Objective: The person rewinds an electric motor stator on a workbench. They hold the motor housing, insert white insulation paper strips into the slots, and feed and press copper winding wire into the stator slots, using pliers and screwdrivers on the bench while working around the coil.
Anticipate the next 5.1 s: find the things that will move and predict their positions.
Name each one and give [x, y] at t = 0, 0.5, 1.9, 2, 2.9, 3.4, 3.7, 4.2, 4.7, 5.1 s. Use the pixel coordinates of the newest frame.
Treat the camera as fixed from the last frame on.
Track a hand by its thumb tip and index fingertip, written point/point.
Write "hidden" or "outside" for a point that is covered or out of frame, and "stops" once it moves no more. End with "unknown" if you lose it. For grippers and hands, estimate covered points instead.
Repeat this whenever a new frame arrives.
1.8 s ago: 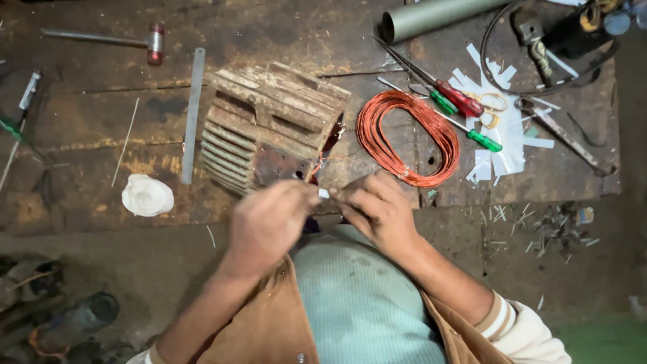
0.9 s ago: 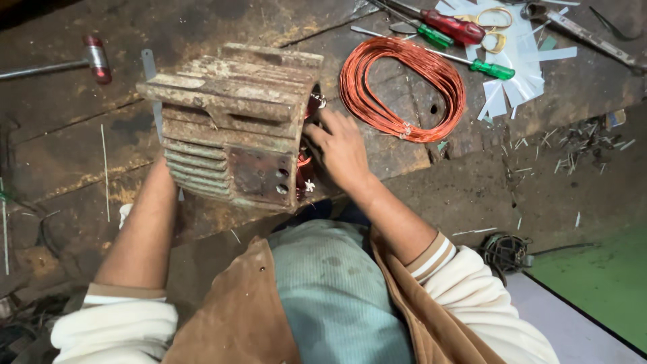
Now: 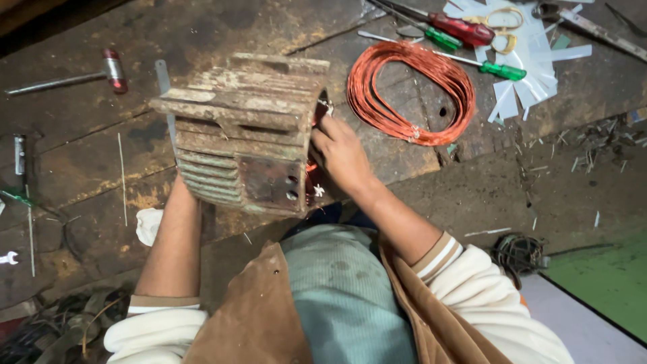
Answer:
rusty finned motor stator housing: [246, 136] [245, 135] [246, 134] [245, 135] [252, 134] [263, 125] [269, 122] [276, 122] [318, 95] [329, 87]
left hand: [217, 119]/[228, 119] [218, 122]/[229, 122] [219, 124]/[229, 123] [220, 123]/[229, 122] [219, 129]/[230, 127] [200, 133]/[214, 129] [209, 136]/[222, 133] [230, 152]/[238, 142] [241, 144]/[242, 145] [247, 150]/[254, 151]
right hand: [313, 146]/[312, 133] [320, 145]/[316, 131] [317, 142]/[317, 128] [316, 142]/[318, 130] [322, 135]/[319, 123] [347, 128]/[337, 121] [351, 120]/[334, 112] [349, 114]/[346, 96] [391, 103]/[385, 100] [401, 91]/[392, 90]

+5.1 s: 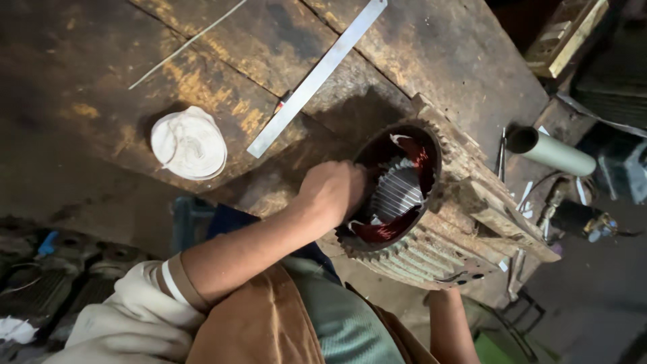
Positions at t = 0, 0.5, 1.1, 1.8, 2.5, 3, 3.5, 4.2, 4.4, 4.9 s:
rusty finned motor stator housing: [440, 207] [434, 210] [366, 187] [424, 225] stops
small copper wire coil: hidden hidden hidden hidden hidden [454, 247] [498, 323] [494, 363] outside outside
left hand: [350, 186]/[349, 188] [357, 184]/[352, 183] [340, 133]/[334, 144] [397, 336]/[390, 334] [408, 327]/[422, 323] [389, 320]/[398, 314] [445, 348]/[444, 332] outside outside outside
right hand: [445, 234]/[437, 224] [449, 235]/[437, 224] [378, 246]/[377, 241] [426, 308]/[435, 294] [490, 321]/[493, 313] [438, 277]/[448, 267] [537, 347]/[516, 332] outside/[511, 361] outside/[500, 363] outside

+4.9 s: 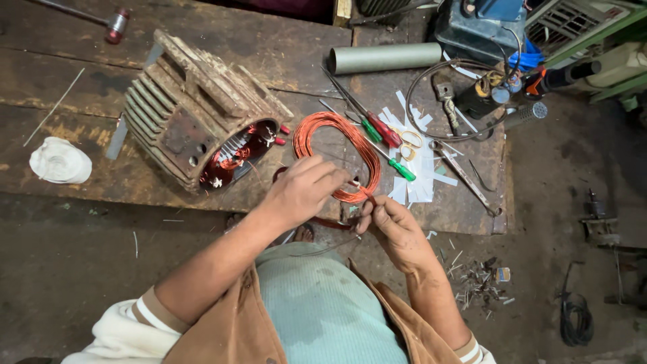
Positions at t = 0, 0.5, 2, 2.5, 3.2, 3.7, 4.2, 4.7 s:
rusty finned motor stator housing: [202, 113] [202, 113] [202, 113] [202, 113] [202, 113] [183, 130] [163, 121] [158, 119]
small copper wire coil: [323, 202] [321, 198] [303, 239] [269, 200] [247, 190] [262, 180] [258, 177] [255, 179]
left hand: [330, 188]/[345, 174] [323, 182]/[336, 175] [283, 226]/[293, 228] [249, 196]/[258, 197] [230, 192]/[239, 190] [93, 108]/[89, 105] [174, 125]/[183, 128] [174, 126]/[181, 128]
right hand: [377, 206]/[362, 208] [368, 201]/[359, 203] [272, 211]/[261, 192] [273, 232]/[271, 194] [236, 211]/[245, 203] [212, 169]/[226, 167] [197, 163]/[208, 158] [195, 168]/[205, 162]

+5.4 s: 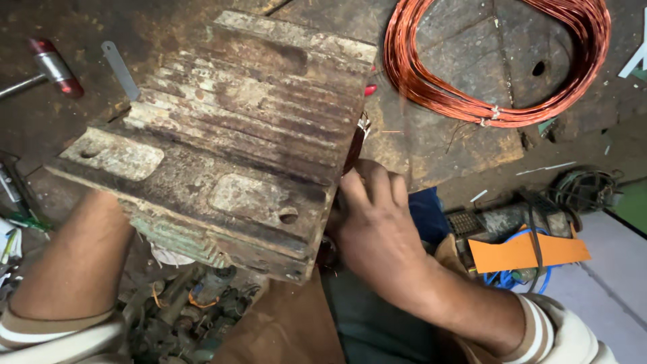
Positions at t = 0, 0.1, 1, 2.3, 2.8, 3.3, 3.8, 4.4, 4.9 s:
rusty finned motor stator housing: [227, 152] [229, 152] [246, 154] [247, 154] [257, 160] [265, 169] [307, 215] stops
small copper wire coil: hidden hidden [344, 175] [352, 175] [354, 161] [359, 154] [378, 189] stops
left hand: [194, 102]/[199, 92] [190, 100]/[195, 90] [176, 97]/[176, 89] [143, 104]/[140, 101] [174, 164]/[172, 163] [205, 156]/[203, 157] [211, 189]/[208, 190] [283, 270]/[276, 267] [500, 311]/[476, 296]
right hand: [332, 226]/[330, 205] [338, 229]/[332, 209] [372, 213]/[344, 195] [373, 222]/[340, 195] [364, 221]/[339, 200] [368, 224]/[342, 207] [645, 146]/outside outside outside

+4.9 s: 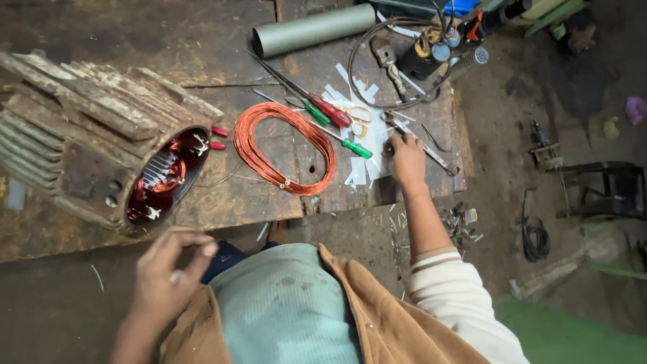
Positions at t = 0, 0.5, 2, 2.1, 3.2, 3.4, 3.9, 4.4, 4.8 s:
small copper wire coil: [170, 178] [170, 178] [170, 178] [170, 178] [173, 159] stops
white insulation paper strip: hidden hidden [261, 230] [249, 227] hidden hidden hidden hidden hidden
left hand: [210, 248]/[200, 240] [261, 250]/[253, 235] [239, 235]/[236, 231] [226, 235]/[227, 228] [45, 126]/[53, 127] [41, 132]/[50, 135] [31, 131]/[44, 137] [28, 129]/[40, 136] [33, 125]/[47, 132]
right hand: [387, 154]/[390, 145] [369, 161]/[370, 160] [280, 235]/[278, 222] [268, 233]/[265, 221] [150, 187]/[155, 180] [145, 185]/[152, 179] [146, 190]/[149, 182] [146, 191]/[151, 177] [145, 185]/[148, 171]

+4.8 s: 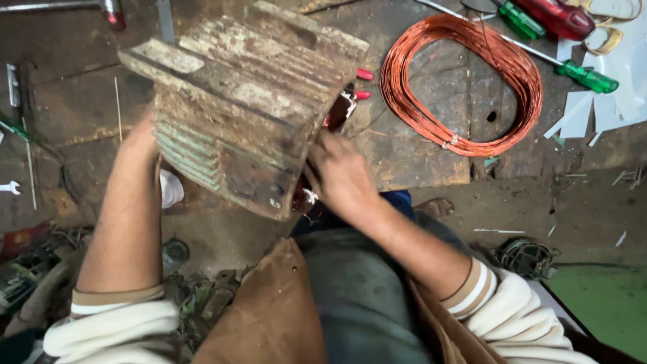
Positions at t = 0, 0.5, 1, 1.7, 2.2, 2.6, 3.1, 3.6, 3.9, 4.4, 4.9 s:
left hand: [190, 93]/[202, 95] [188, 100]/[199, 109] [191, 92]/[205, 100] [189, 85]/[208, 89] [198, 103]/[210, 97] [197, 107]/[211, 111] [189, 99]/[208, 104] [195, 101]/[205, 99] [193, 110]/[206, 110] [186, 97]/[202, 95] [190, 100]/[209, 100]
right hand: [304, 167]/[306, 150] [311, 174]/[317, 160] [312, 173]/[316, 148] [311, 167]/[313, 150] [328, 181]/[322, 148] [324, 172]/[321, 155] [316, 164]/[320, 155] [317, 169]/[322, 151] [316, 168]/[317, 145] [314, 164]/[316, 145] [316, 165]/[311, 138]

